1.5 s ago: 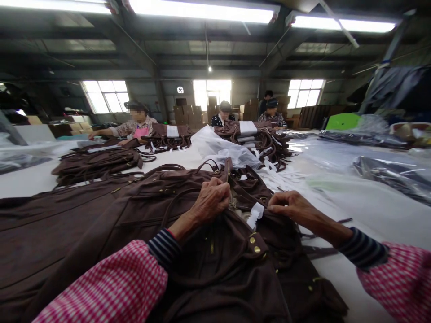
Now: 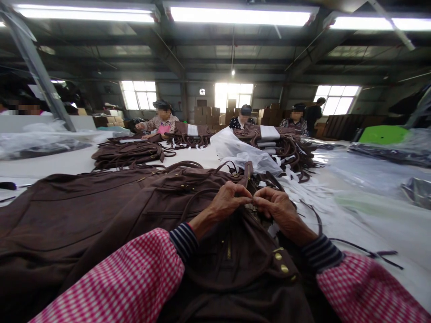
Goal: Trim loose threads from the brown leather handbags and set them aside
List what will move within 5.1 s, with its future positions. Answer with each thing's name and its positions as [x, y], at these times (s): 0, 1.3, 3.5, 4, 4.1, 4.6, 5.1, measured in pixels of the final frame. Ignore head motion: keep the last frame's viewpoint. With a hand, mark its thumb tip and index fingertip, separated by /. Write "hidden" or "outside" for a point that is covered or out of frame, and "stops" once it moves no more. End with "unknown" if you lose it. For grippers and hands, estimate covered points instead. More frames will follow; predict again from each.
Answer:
brown leather handbag: [232, 256] [223, 248] [232, 231] [230, 245] [230, 246] [224, 256] [216, 264]
left hand: [252, 201]/[252, 201] [241, 205]/[251, 213] [254, 171]/[245, 173] [246, 179]/[248, 176] [247, 179]/[248, 176] [256, 177]/[253, 169] [288, 292]/[290, 264]
right hand: [253, 199]/[255, 203] [292, 228]/[286, 223] [255, 185]/[248, 183] [263, 188]/[260, 190] [272, 198]/[268, 201] [285, 221]/[276, 224] [295, 232]/[284, 228]

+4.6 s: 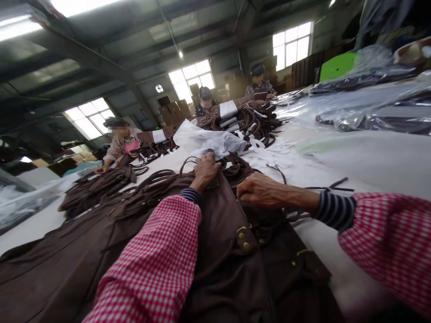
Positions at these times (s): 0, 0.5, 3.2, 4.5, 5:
brown leather handbag: [212, 247] [196, 262] [204, 224] stops
brown leather handbag: [61, 274] [61, 274] [80, 290] hidden [198, 227]
left hand: [219, 163]/[215, 157] [243, 265]/[244, 240] [56, 279]/[57, 281] unknown
right hand: [245, 197]/[240, 203] [250, 206]/[242, 206] [206, 236]/[190, 236] unknown

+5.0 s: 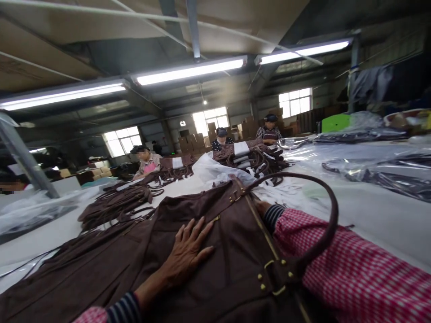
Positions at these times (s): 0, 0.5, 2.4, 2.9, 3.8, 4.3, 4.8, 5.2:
brown leather handbag: [209, 256] [211, 260] [172, 277] [45, 176] [210, 258] [207, 267] [204, 259] [211, 247]

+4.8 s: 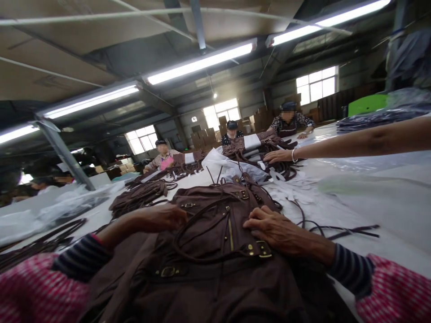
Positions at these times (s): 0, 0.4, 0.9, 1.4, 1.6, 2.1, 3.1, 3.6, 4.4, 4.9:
brown leather handbag: [209, 251] [218, 240] [232, 235] [228, 238] [226, 235] [228, 233] [226, 243] [222, 248] [212, 261] [219, 251]
right hand: [252, 231]/[245, 233] [253, 210]/[248, 209] [254, 193]/[253, 192] [254, 181]/[253, 181] [246, 188]/[244, 186] [235, 180]/[237, 180] unknown

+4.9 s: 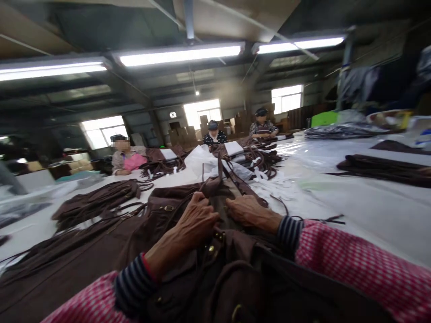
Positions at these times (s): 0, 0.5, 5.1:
brown leather handbag: [209, 256] [203, 227] [211, 235]
right hand: [230, 211]/[230, 210] [219, 208]/[219, 210] unknown

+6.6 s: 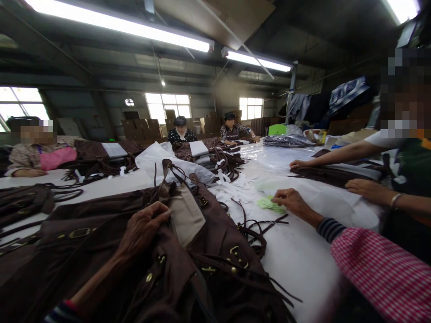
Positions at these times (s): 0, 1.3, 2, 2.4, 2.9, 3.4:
brown leather handbag: [152, 260] [142, 293] [143, 296] [140, 294] [135, 302] [130, 299]
small green paper tag: [271, 202] [175, 207] [177, 213] [173, 221] [170, 225] hidden
left hand: [169, 211]/[165, 218] [169, 244]/[161, 256] [166, 238]/[172, 235] [171, 237]/[167, 242] [156, 226]/[166, 230] [167, 243]/[155, 251]
right hand: [271, 199]/[274, 204] [178, 211]/[178, 211] [180, 218]/[180, 217] [179, 225]/[179, 231] [174, 227]/[175, 230] [177, 227]/[168, 229]

